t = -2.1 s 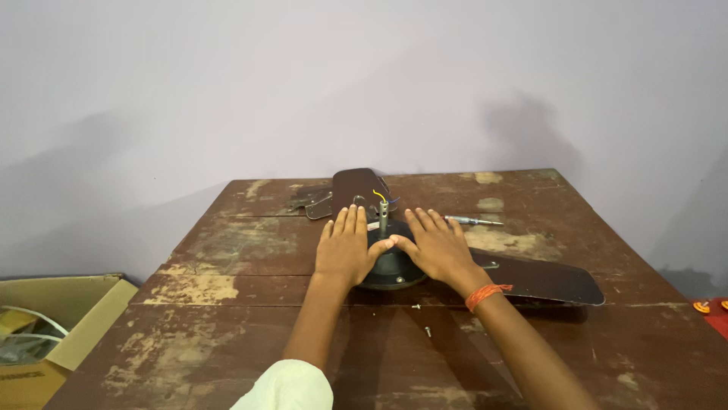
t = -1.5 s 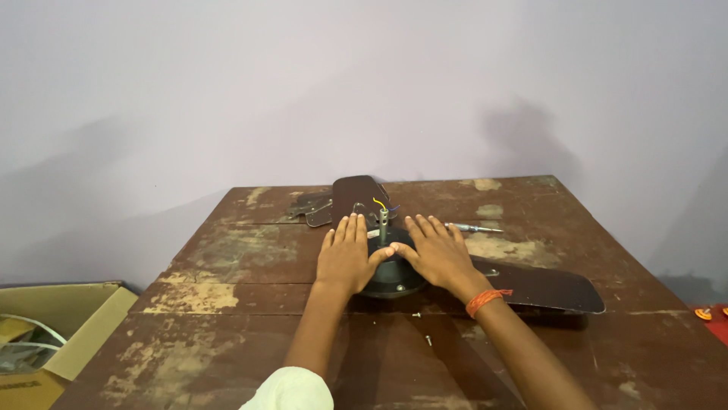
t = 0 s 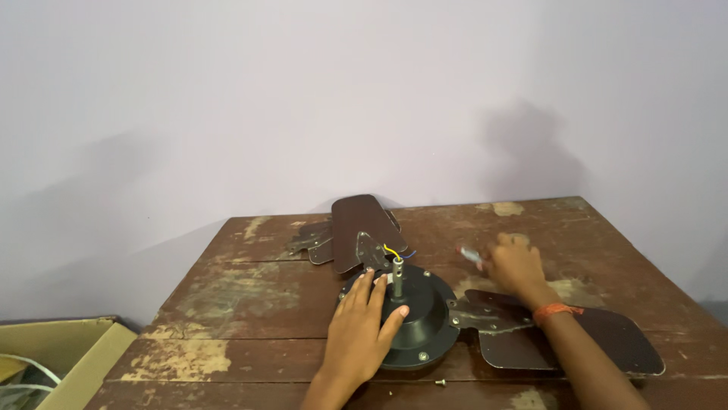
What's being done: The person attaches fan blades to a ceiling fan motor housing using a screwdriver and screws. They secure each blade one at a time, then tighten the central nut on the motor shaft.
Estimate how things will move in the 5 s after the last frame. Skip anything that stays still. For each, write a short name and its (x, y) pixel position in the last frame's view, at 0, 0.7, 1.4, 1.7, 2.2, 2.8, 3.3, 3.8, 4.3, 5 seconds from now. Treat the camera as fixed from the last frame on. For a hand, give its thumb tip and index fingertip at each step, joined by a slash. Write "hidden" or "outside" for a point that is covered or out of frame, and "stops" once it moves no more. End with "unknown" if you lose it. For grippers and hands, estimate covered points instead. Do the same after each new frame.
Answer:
red-capped tester screwdriver: (475, 259) (462, 266) (458, 269) (463, 271) (460, 274) (461, 278) (460, 281) (479, 291) (469, 286) (470, 288)
right hand: (479, 266)/(489, 258) (464, 270)/(462, 231) (461, 272)/(458, 236) (467, 278)/(463, 218) (467, 283)/(455, 231) (449, 256)/(444, 231) (446, 267)/(441, 239) (494, 270)/(476, 254) (476, 246)/(468, 241) (459, 245)/(486, 263)

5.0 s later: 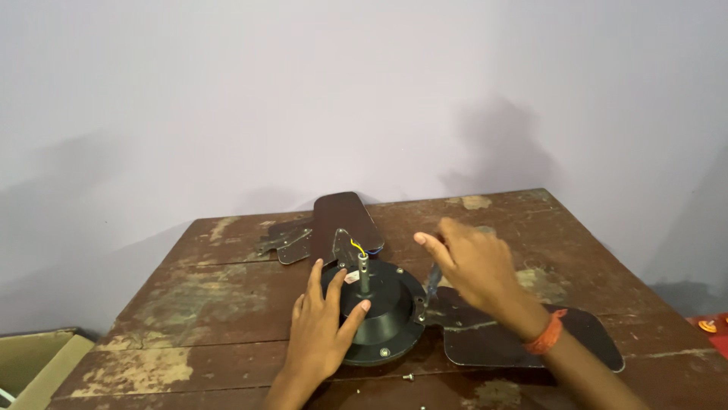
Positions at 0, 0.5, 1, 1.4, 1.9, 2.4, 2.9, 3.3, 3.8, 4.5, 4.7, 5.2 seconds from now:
red-capped tester screwdriver: (433, 281) (440, 291) (437, 295) (435, 284) (428, 277) (428, 277) (422, 272) stops
left hand: (364, 304)/(338, 270) (354, 299)/(313, 275) (313, 300)/(305, 290) stops
right hand: (422, 239)/(450, 256) (438, 281)/(449, 283) (429, 284)/(450, 276) (421, 278)/(434, 253) (408, 261)/(430, 252) (421, 245)/(431, 236) (420, 248)/(419, 234) (418, 245)/(424, 236) (422, 251)/(423, 234) (432, 243)/(431, 234) (429, 244)/(430, 234) (422, 249)/(429, 239)

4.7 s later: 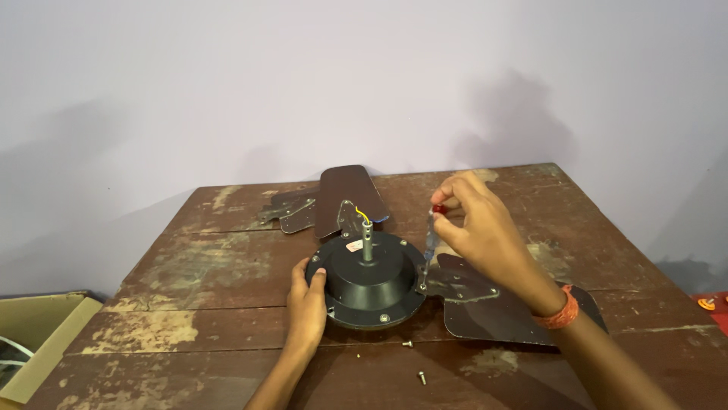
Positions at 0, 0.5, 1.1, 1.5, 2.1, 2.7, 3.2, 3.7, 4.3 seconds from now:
right hand: (436, 217)/(437, 207) (429, 222)/(437, 212) (421, 224)/(431, 215) (431, 226)/(423, 211) (423, 228)/(422, 211) (424, 225)/(420, 208) (430, 217)/(426, 207) (438, 215)/(424, 198) (433, 212)/(426, 196)

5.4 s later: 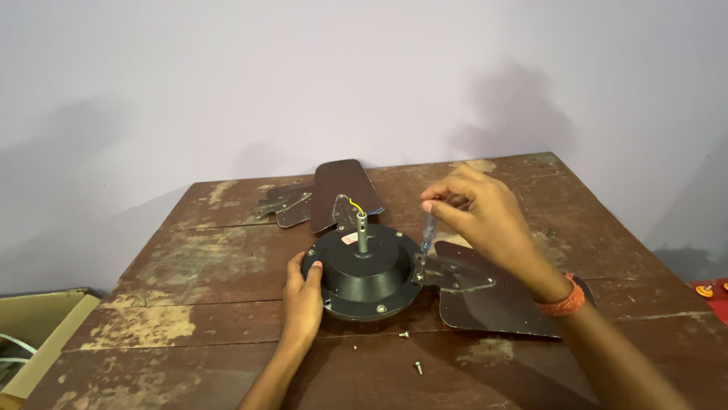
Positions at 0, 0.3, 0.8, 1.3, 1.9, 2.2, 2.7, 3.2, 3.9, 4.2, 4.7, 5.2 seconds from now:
red-capped tester screwdriver: (428, 233) (425, 230) (426, 232) (428, 232) (423, 230) (430, 239) (487, 211) (572, 265) (572, 305) (466, 339) (547, 317) (647, 363)
dark brown fan blade: (508, 298) (508, 298) (508, 298) (508, 298) (508, 298) (508, 298) (508, 298) (508, 298) (508, 298) (508, 298) (517, 299) (552, 304)
small silver screw: (420, 276) (420, 276) (420, 276) (420, 276) (420, 276) (420, 276) (420, 276) (420, 276) (541, 320) (435, 349) (411, 354) (411, 354)
right hand: (427, 208)/(425, 200) (431, 206)/(422, 191) (432, 208)/(421, 199) (431, 203)/(428, 192) (411, 212)/(423, 195) (416, 221)/(417, 204) (486, 179)/(473, 175) (557, 275)/(556, 271) (546, 320)/(540, 314) (445, 353)/(437, 346) (448, 338)/(445, 284) (537, 364)/(526, 324)

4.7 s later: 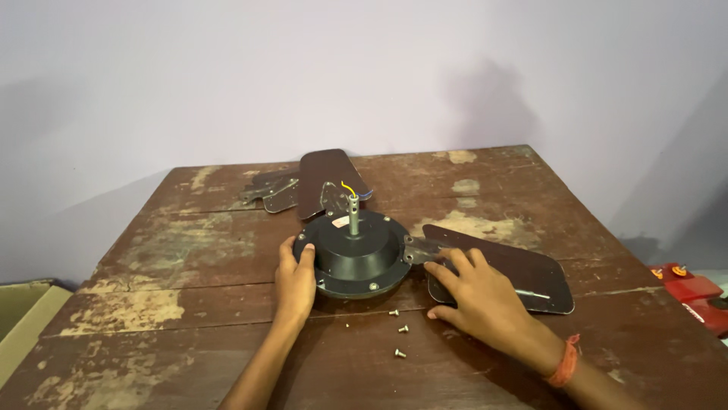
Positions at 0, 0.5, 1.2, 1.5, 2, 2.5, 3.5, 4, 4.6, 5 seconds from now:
red-capped tester screwdriver: (523, 292) (608, 332) (535, 293) (509, 279) (519, 297) (616, 349) (604, 249) (578, 249) (534, 253) (557, 251)
dark brown fan blade: (500, 270) (529, 279) (555, 285) (555, 285) (555, 285) (547, 273) (513, 172) (518, 171) (501, 152) (501, 152)
dark brown fan blade: (280, 189) (280, 189) (280, 189) (280, 189) (280, 189) (280, 189) (280, 189) (280, 189) (255, 218) (188, 190)
small silver screw: hidden (433, 269) (433, 269) (428, 276) (404, 321) stops
left hand: (307, 245)/(296, 235) (307, 246)/(295, 237) (311, 245)/(299, 237) (309, 241)/(294, 233) (308, 244)/(296, 236) (305, 247)/(295, 241) (299, 246)/(294, 232) (297, 245)/(294, 238) (215, 222)/(204, 233) (119, 234)/(126, 223)
right hand: (433, 314)/(431, 264) (512, 337)/(503, 301) (481, 287)/(484, 273) (427, 273)/(427, 268) (428, 323)/(419, 296) (494, 323)/(519, 303) (543, 218)/(528, 196) (517, 222)/(512, 205) (476, 233)/(473, 219) (493, 222)/(496, 211)

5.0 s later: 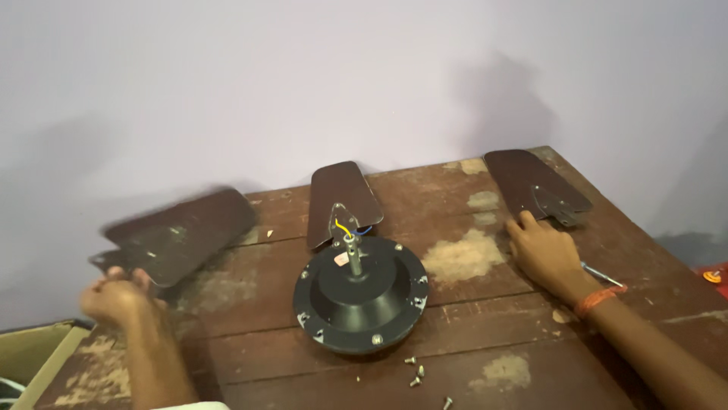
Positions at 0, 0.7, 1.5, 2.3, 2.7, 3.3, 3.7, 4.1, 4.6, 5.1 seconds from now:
red-capped tester screwdriver: (593, 272) (506, 322) (564, 265) (587, 274) hidden hidden hidden hidden hidden hidden
dark brown fan blade: (182, 237) (588, 108) (513, 200) (530, 196) (534, 194) (532, 191) (537, 199) stops
round black fan motor housing: (359, 294) (359, 294) (359, 294) (359, 294) (359, 294) (359, 294) (359, 294) (356, 302) (352, 311) (353, 303)
dark brown fan blade: (342, 200) (342, 200) (342, 200) (342, 200) (342, 200) (342, 200) (342, 200) (342, 200) (443, 229) (552, 334)
left hand: (110, 294)/(117, 282) (425, 208)/(419, 215) (533, 285)/(542, 286) (530, 309)/(535, 303) (572, 352)/(570, 347) (418, 284)/(417, 276) (274, 288)/(262, 288) (299, 301)/(283, 306) (290, 290)/(269, 280) (303, 295)/(290, 292)
right hand: (514, 243)/(516, 230) (475, 249)/(458, 232) (541, 207)/(541, 219) (567, 215)/(572, 220) (556, 237)/(561, 216) (560, 234)/(566, 216) (584, 192)/(592, 185) (417, 267)/(416, 260) (409, 359)/(406, 384) (417, 358)/(421, 329)

